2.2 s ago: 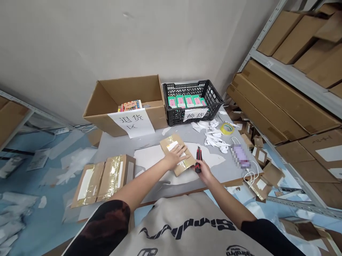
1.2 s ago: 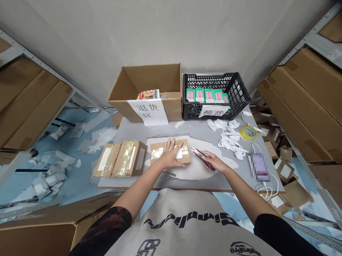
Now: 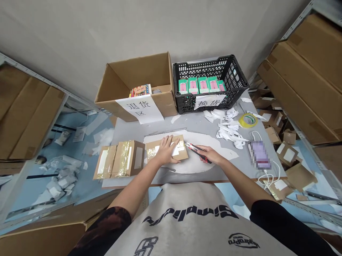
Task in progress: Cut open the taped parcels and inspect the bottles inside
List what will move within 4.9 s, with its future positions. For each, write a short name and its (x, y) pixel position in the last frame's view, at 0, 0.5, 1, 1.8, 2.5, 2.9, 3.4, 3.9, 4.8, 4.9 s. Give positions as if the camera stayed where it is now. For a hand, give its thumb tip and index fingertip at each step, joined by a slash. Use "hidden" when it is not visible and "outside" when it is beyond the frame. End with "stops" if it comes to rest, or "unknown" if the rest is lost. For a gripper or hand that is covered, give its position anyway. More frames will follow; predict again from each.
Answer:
red and black utility knife: (199, 153) (202, 156) (198, 153) (201, 158) (198, 152) (199, 153) (200, 158) (207, 147) (190, 145) (190, 146)
left hand: (179, 163)/(178, 139) (178, 163)/(178, 140) (178, 163)/(178, 140) (178, 164)/(179, 140) (178, 164)/(179, 141) (178, 165)/(179, 141) (178, 165)/(179, 141) (174, 168)/(184, 147) (183, 164)/(181, 164) (182, 164)/(180, 165)
right hand: (197, 150)/(193, 146) (201, 154)/(197, 149) (196, 151)/(193, 145) (199, 156)/(194, 152) (197, 149)/(194, 144) (198, 151)/(194, 146) (199, 156)/(194, 151) (206, 147)/(204, 145) (186, 161)/(189, 145) (186, 160)/(189, 145)

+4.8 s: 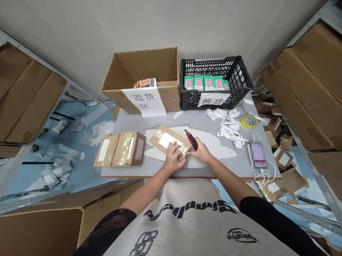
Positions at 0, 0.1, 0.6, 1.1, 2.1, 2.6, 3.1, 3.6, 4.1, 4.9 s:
small taped cardboard parcel with white label: (170, 143) (170, 143) (167, 142) (163, 141) (174, 149) (175, 150) (174, 150) (170, 150) (172, 145) (175, 147)
red and black utility knife: (192, 140) (192, 141) (190, 135) (177, 143) (175, 153) (174, 154) (175, 153) (200, 142) (195, 141) (203, 145)
left hand: (183, 158)/(181, 158) (183, 158)/(181, 159) (172, 148)/(170, 149) (160, 139)/(157, 142) (160, 149)/(159, 154) (159, 150)/(159, 155) (158, 151)/(159, 155) (166, 146)/(166, 149) (170, 159)/(167, 148) (185, 162)/(193, 138)
right hand: (188, 154)/(190, 139) (188, 154)/(190, 140) (188, 142)/(188, 139) (175, 146)/(175, 133) (174, 156)/(167, 144) (172, 158)/(168, 146) (173, 156)/(170, 144) (197, 142)/(199, 141) (193, 141)/(194, 139) (201, 143)/(201, 143)

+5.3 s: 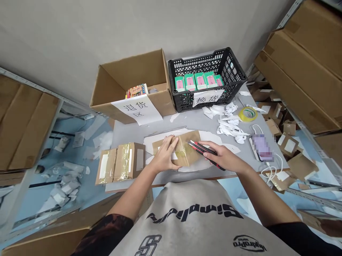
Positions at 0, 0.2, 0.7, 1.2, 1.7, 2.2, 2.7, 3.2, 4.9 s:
small taped cardboard parcel with white label: (178, 149) (176, 150) (171, 152) (163, 154) (168, 154) (166, 150) (165, 152) (174, 150) (175, 150)
red and black utility knife: (205, 153) (178, 158) (131, 178) (147, 175) (189, 162) (194, 156) (170, 157) (158, 156) (133, 182)
left hand: (181, 167)/(178, 139) (180, 168)/(174, 139) (176, 169)/(170, 141) (176, 168)/(175, 141) (180, 167)/(181, 140) (179, 161)/(176, 135) (177, 164)/(177, 138) (159, 153)/(156, 143) (157, 144)/(157, 144)
right hand: (205, 155)/(198, 143) (200, 155)/(191, 144) (195, 157)/(186, 146) (196, 157)/(188, 146) (199, 155)/(194, 147) (201, 154)/(195, 146) (200, 146)/(199, 138) (194, 147)/(194, 144) (194, 161)/(191, 156)

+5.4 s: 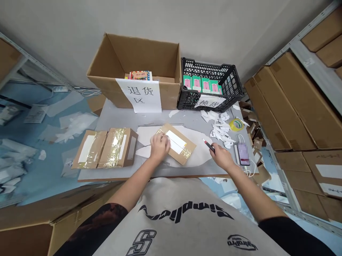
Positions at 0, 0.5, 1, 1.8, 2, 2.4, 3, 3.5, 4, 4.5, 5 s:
small taped cardboard parcel with white label: (176, 144) (174, 145) (172, 147) (171, 148) (172, 150) (172, 149) (175, 149) (178, 146) (178, 145) (179, 137) (179, 149)
red and black utility knife: (211, 147) (205, 145) (205, 147) (204, 152) stops
left hand: (169, 142)/(169, 138) (178, 152)/(180, 147) (171, 160)/(170, 159) (167, 157)/(168, 156) (164, 148)/(164, 143) (164, 142)/(163, 134) (159, 138)/(159, 132) (152, 144)/(155, 138) (168, 142)/(162, 131) (164, 151)/(160, 140) (167, 167)/(162, 152)
right hand: (210, 151)/(211, 148) (195, 145)/(195, 139) (183, 148)/(184, 140) (193, 137)/(192, 133) (185, 146)/(190, 135) (187, 143)/(187, 137) (186, 140)/(190, 132) (201, 139)/(199, 134) (193, 151)/(198, 141) (193, 146)/(198, 139) (188, 163)/(193, 153)

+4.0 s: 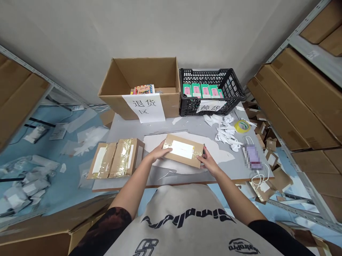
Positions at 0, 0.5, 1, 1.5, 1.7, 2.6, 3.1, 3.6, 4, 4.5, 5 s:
small taped cardboard parcel with white label: (183, 151) (183, 143) (184, 155) (188, 152) (184, 151) (189, 153) (189, 153) (190, 152) (189, 152) (184, 154) (183, 156)
red and black utility knife: (204, 158) (204, 158) (204, 158) (213, 151) (225, 154) (261, 136) (261, 133) (262, 140) (278, 138) (243, 136) (188, 161)
left hand: (172, 148)/(167, 138) (169, 157)/(165, 147) (174, 174)/(168, 159) (182, 162)/(177, 141) (195, 168)/(201, 143) (197, 169)/(197, 142) (198, 169)/(196, 142) (198, 169)/(197, 142) (200, 169)/(197, 144) (172, 155)/(163, 150) (173, 154)/(168, 148)
right hand: (198, 156)/(202, 145) (197, 151)/(202, 144) (195, 168)/(199, 158) (203, 157)/(207, 153) (207, 156)/(206, 155) (214, 157)/(207, 154) (217, 156)/(208, 153) (218, 161)/(209, 158) (221, 161)/(213, 159) (202, 157)/(205, 155) (202, 162)/(206, 159)

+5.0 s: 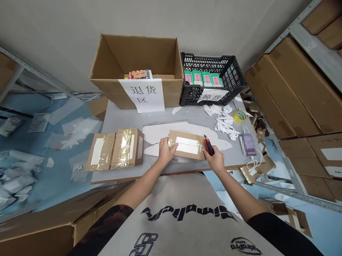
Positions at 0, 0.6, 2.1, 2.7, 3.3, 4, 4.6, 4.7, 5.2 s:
small taped cardboard parcel with white label: (186, 145) (186, 143) (194, 141) (193, 141) (193, 141) (189, 143) (191, 140) stops
red and black utility knife: (209, 146) hidden (218, 142) (221, 143) (224, 148) (214, 143) (213, 146) (213, 147) (209, 139)
left hand: (176, 144)/(171, 138) (191, 135)/(177, 123) (203, 153)/(204, 128) (206, 154)/(201, 128) (207, 154)/(201, 129) (179, 150)/(170, 143) (176, 144)/(172, 143) (175, 143)/(172, 142) (175, 141)/(171, 142)

